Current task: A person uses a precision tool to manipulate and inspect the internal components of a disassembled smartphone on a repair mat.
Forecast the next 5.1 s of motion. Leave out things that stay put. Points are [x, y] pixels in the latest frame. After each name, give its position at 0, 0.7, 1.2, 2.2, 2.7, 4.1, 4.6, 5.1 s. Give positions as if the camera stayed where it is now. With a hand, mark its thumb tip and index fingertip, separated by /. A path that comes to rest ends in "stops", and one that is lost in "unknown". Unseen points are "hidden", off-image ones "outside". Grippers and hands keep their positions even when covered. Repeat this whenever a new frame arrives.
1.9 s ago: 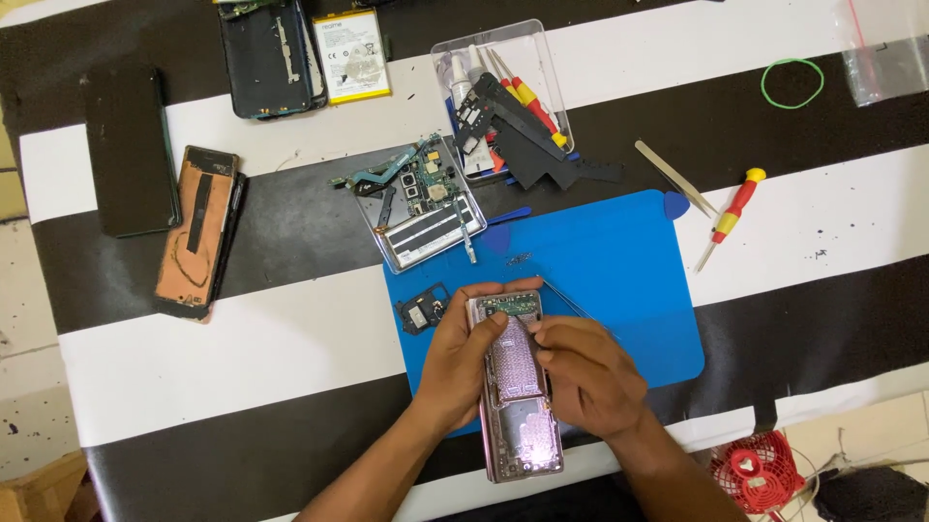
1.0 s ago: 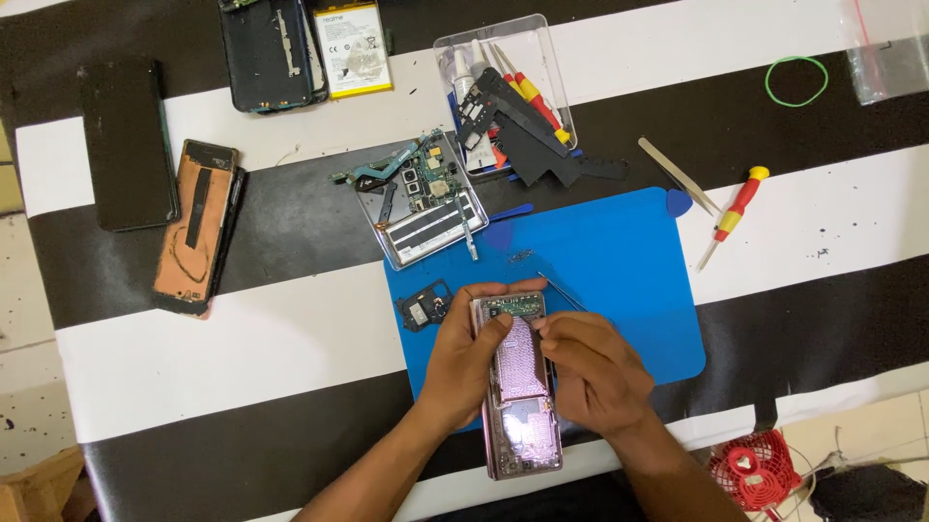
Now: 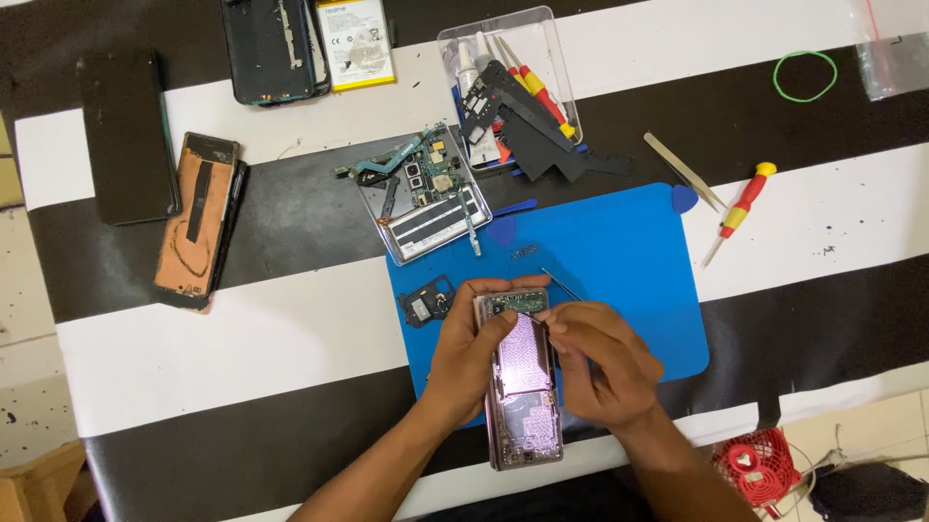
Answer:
right hand: [561, 331]/[550, 324] [570, 338]/[571, 332] [564, 340]/[561, 343] [553, 351]/[552, 348] [560, 334]/[552, 327] [556, 343]/[550, 337] [556, 339]/[549, 329] [553, 349]/[539, 341]

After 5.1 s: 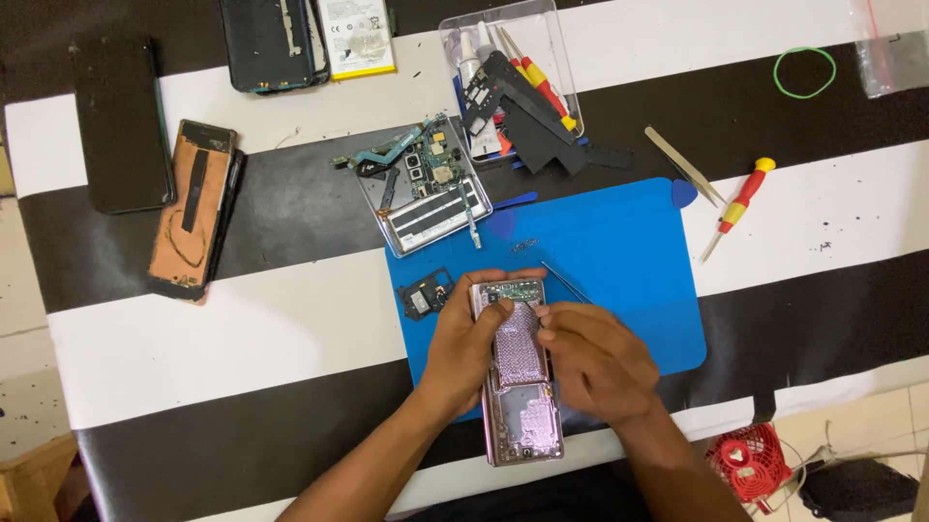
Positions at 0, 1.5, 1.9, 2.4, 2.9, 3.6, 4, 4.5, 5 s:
black precision screwdriver: [540, 322] [586, 299] [587, 302] [593, 299] [564, 308] [580, 310] [548, 310] [529, 316] [526, 313]
left hand: [510, 303]/[511, 275] [519, 304]/[519, 284] [523, 304]/[525, 283] [522, 311]/[523, 283] [518, 305]/[520, 283] [528, 310]/[528, 286] [532, 312]/[529, 285] stops
right hand: [553, 341]/[540, 333] [595, 301]/[598, 283] [596, 304]/[602, 293] [602, 300]/[607, 282] [565, 312]/[565, 300] [584, 310]/[590, 295] [560, 313]/[562, 299] [534, 326]/[529, 317] [541, 323]/[533, 318]

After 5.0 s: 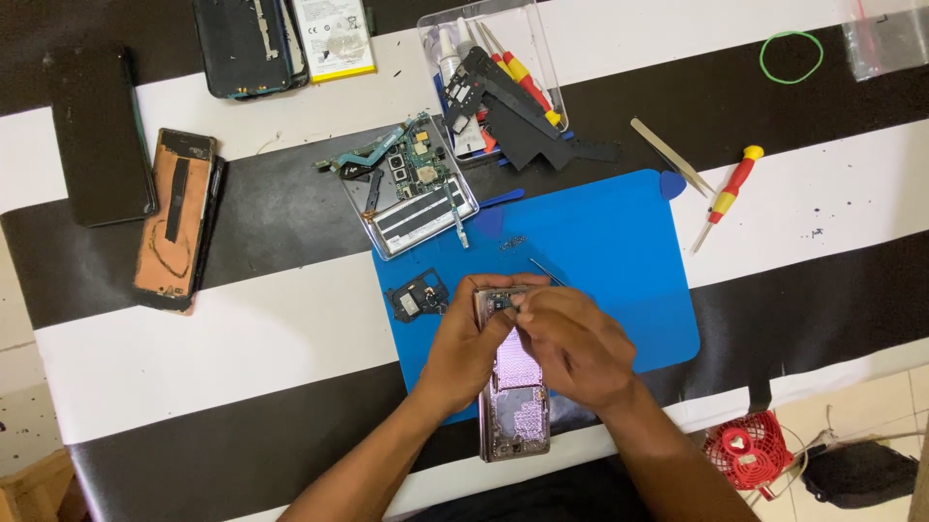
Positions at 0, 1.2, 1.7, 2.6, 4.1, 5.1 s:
black precision screwdriver: [514, 312] [550, 301] [541, 299] [543, 300] [526, 319] [523, 328]
right hand: [529, 321]/[520, 317] [556, 301]/[554, 287] [552, 305]/[548, 294] [552, 299]/[550, 287] [536, 333]/[525, 326] [536, 344]/[520, 344]

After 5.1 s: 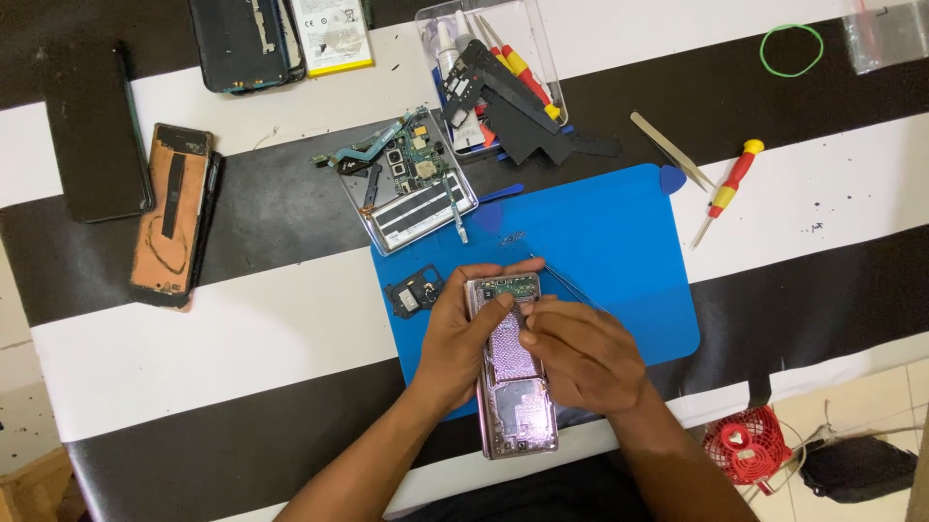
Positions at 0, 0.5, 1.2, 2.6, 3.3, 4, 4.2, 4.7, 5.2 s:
black precision screwdriver: [523, 323] [522, 329] [530, 336] [532, 308] [575, 300] [575, 297] [575, 298] [561, 316] [557, 348]
left hand: [512, 297]/[506, 274] [511, 294]/[505, 273] [505, 290]/[500, 273] [518, 295]/[512, 273] [518, 298]/[512, 276] [519, 301]/[513, 278] [525, 299]/[514, 277] [517, 301]/[506, 291] [504, 292]/[490, 297]
right hand: [535, 339]/[520, 339] [538, 355]/[515, 349] [534, 385]/[531, 359] [555, 297]/[529, 314] [603, 297]/[591, 304] [594, 287]/[574, 289] [593, 284]/[573, 289] [580, 313]/[558, 326] [581, 365]/[572, 360]

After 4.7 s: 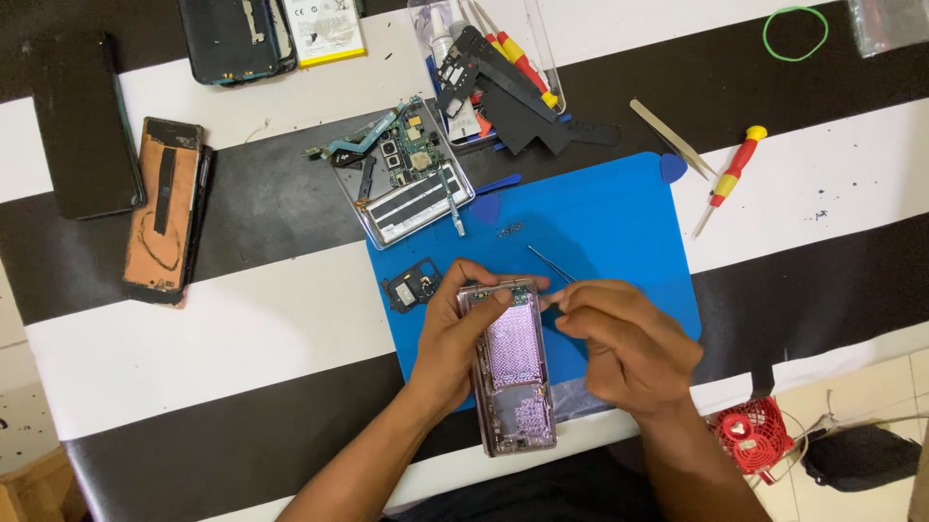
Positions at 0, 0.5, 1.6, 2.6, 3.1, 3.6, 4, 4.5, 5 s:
black precision screwdriver: [559, 309] [555, 341] [528, 331] [525, 327] [525, 325] [529, 330] [524, 314] [527, 306] [524, 315]
left hand: [515, 294]/[503, 285] [501, 285]/[487, 290] [494, 281]/[482, 286] [506, 291]/[493, 286] stops
right hand: [578, 305]/[556, 319] [580, 358]/[571, 354] [529, 360]/[531, 345] [552, 332]/[525, 344] [550, 332]/[525, 343] [551, 343]/[532, 344] [550, 311]/[523, 327] [554, 292]/[526, 313] [551, 308]/[521, 333]

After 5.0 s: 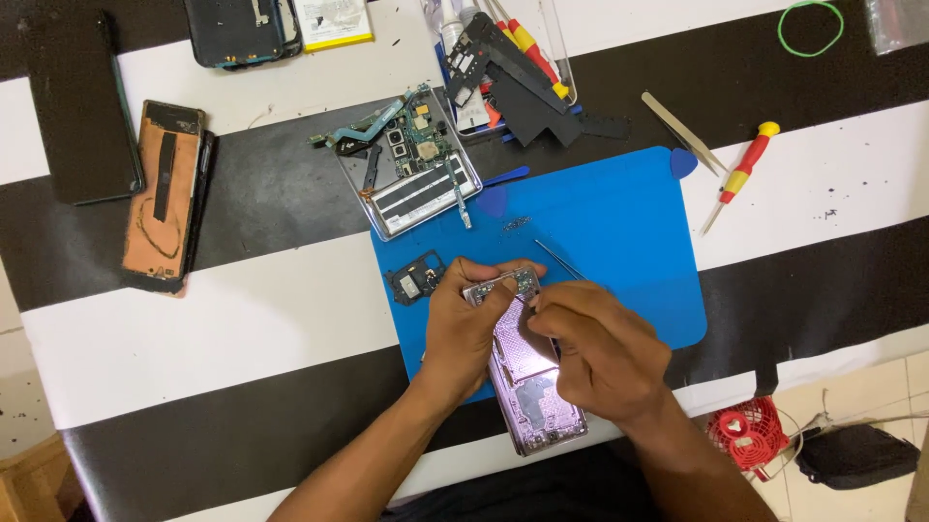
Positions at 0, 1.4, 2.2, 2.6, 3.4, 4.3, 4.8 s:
opened pink smartphone: [527, 362] [527, 365] [527, 366] [523, 373] [522, 371] [509, 378] [520, 405]
black precision screwdriver: [533, 310] [557, 301] [623, 271] [607, 280] [605, 281] [610, 355] hidden
left hand: [518, 280]/[502, 276] [519, 281]/[503, 275] [522, 286]/[504, 279] [508, 280]/[506, 287] [481, 264]/[505, 263] [414, 330]/[499, 263] outside/[530, 395]
right hand: [561, 303]/[530, 329] [582, 286]/[558, 309] [637, 262]/[628, 263] [618, 281]/[626, 248] [618, 278]/[628, 251] [620, 331]/[597, 328] [542, 383]/[528, 328]

